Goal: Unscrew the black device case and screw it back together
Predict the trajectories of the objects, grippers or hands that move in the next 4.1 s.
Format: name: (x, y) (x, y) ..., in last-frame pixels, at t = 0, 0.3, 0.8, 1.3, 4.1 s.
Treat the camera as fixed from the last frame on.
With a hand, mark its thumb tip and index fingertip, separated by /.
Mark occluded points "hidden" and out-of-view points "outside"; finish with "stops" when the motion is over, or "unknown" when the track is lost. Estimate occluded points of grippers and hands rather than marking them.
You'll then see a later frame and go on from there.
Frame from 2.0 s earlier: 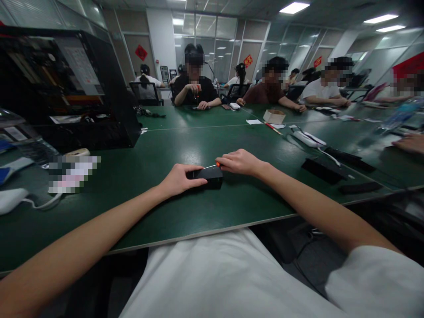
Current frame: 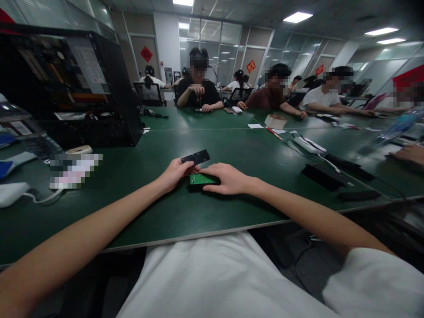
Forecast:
orange and black screwdriver: (210, 181) (208, 192) stops
black case with green circuit board: (203, 181) (222, 154) (284, 148) (284, 152) (284, 152)
flat black case lid: (196, 157) (197, 161) (198, 172) (204, 171) (288, 144)
left hand: (197, 162)/(196, 165) (200, 164)/(198, 164) (203, 168)/(200, 170) (205, 170)/(203, 169) (209, 178)/(210, 177)
right hand: (203, 190)/(196, 174) (221, 157)/(217, 146) (280, 149)/(290, 149) (234, 140)/(231, 144) (279, 144)/(281, 141)

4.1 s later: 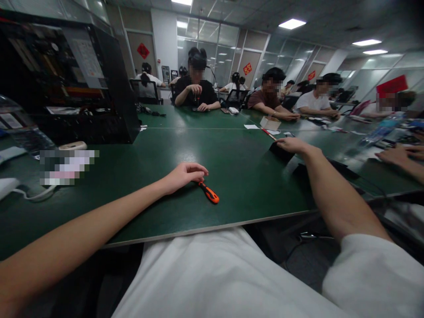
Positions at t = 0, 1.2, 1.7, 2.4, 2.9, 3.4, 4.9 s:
orange and black screwdriver: (206, 190) (206, 190) (211, 187) (204, 158) (204, 152) (238, 140) (228, 145)
closed black device case: (315, 175) (315, 175) (315, 175) (249, 172) (215, 174) stops
left hand: (208, 175)/(208, 175) (208, 176)/(209, 177) (204, 185)/(210, 182) (199, 165)/(198, 162) (203, 166)/(202, 160) (208, 180)/(208, 170) (207, 181)/(208, 170)
right hand: (274, 145)/(276, 142) (270, 141)/(275, 145) (294, 146)/(303, 151) (259, 175)/(254, 170) (205, 159)/(203, 160) (238, 147)/(235, 146) (229, 149)/(228, 150)

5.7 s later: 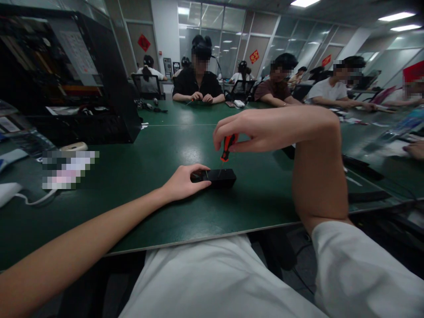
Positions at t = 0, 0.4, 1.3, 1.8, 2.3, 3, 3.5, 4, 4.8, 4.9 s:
closed black device case: (217, 178) (218, 178) (210, 181) (210, 182) (210, 182) (210, 181) (211, 181) stops
left hand: (211, 184)/(211, 171) (211, 183)/(212, 171) (202, 185)/(206, 173) (211, 186)/(212, 175) (212, 186)/(213, 175) (211, 186)/(212, 175) (213, 181)/(216, 172) (219, 191)/(225, 175) (218, 185)/(223, 171) (216, 179)/(222, 168)
right hand: (228, 151)/(220, 155) (225, 154)/(215, 152) (230, 145)/(222, 148) (237, 141)/(227, 141) (232, 140)/(226, 141) (230, 141)/(221, 141) (230, 137)/(219, 137) (228, 137)/(222, 139) (228, 138)/(225, 140) (229, 139)/(224, 143)

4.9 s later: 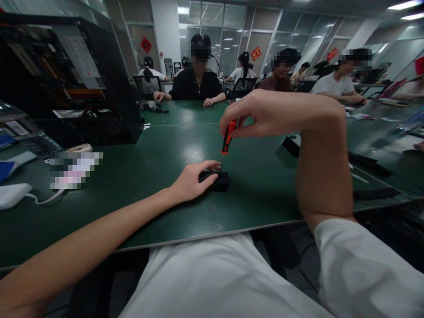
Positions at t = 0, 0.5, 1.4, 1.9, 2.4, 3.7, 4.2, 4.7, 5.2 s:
left hand: (217, 178)/(223, 167) (220, 185)/(222, 167) (219, 184)/(223, 169) (223, 172)/(227, 164) (228, 161)/(229, 162) (227, 170)/(223, 179) (227, 186)/(228, 177) stops
right hand: (228, 138)/(224, 142) (230, 138)/(224, 143) (233, 135)/(220, 141) (236, 142)/(226, 152) (229, 142)/(225, 142) (226, 141)/(220, 142) (227, 137)/(224, 136) (231, 137)/(227, 140) (233, 137)/(228, 139)

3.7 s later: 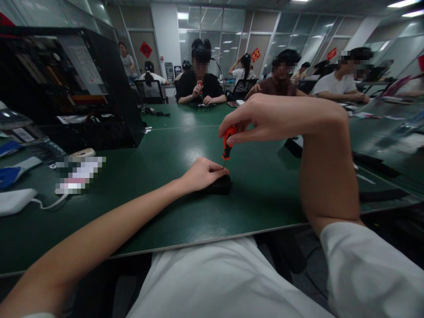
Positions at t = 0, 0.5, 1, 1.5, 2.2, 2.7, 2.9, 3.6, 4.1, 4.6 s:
orange and black screwdriver: (227, 152) (229, 150) (231, 150) (231, 149) (231, 150) (230, 150) (231, 150) (236, 156) (242, 156) (241, 156)
left hand: (230, 173)/(226, 182) (230, 189)/(230, 180) (229, 189)/(229, 179) (230, 189)/(230, 179) (229, 189)/(229, 178) (229, 189)/(229, 179) (230, 189)/(229, 179) (224, 191)/(224, 180) stops
right hand: (228, 145)/(222, 145) (229, 140)/(226, 140) (233, 140)/(229, 143) (235, 140)/(230, 142) (235, 140)/(230, 144) (233, 142)/(228, 146) (233, 144)/(229, 144) (239, 154)/(233, 160) (243, 155)/(238, 158) (241, 156)/(239, 158)

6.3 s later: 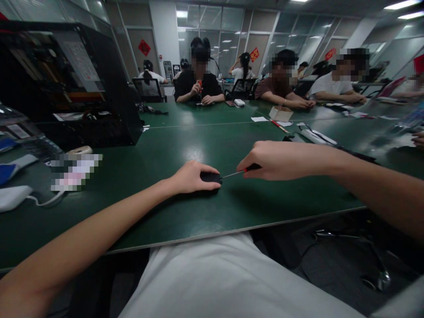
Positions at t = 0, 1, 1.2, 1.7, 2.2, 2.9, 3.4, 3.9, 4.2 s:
orange and black screwdriver: (248, 170) (248, 175) (245, 179) (244, 173) (244, 178) (236, 174) (231, 175) (227, 174) (231, 172)
left hand: (219, 187)/(220, 176) (219, 187)/(219, 176) (219, 186)/(219, 175) (219, 187)/(219, 175) (219, 186)/(218, 175) (220, 187)/(220, 175) (220, 185)/(220, 174) (219, 186)/(220, 172) (202, 185)/(203, 173)
right hand: (246, 175)/(245, 181) (244, 180)/(244, 183) (244, 181)/(239, 185) (250, 172)/(242, 173) (240, 185)/(238, 188) (235, 176)/(233, 174) (232, 178)/(230, 175) (227, 177)/(226, 174) (232, 175)/(231, 172)

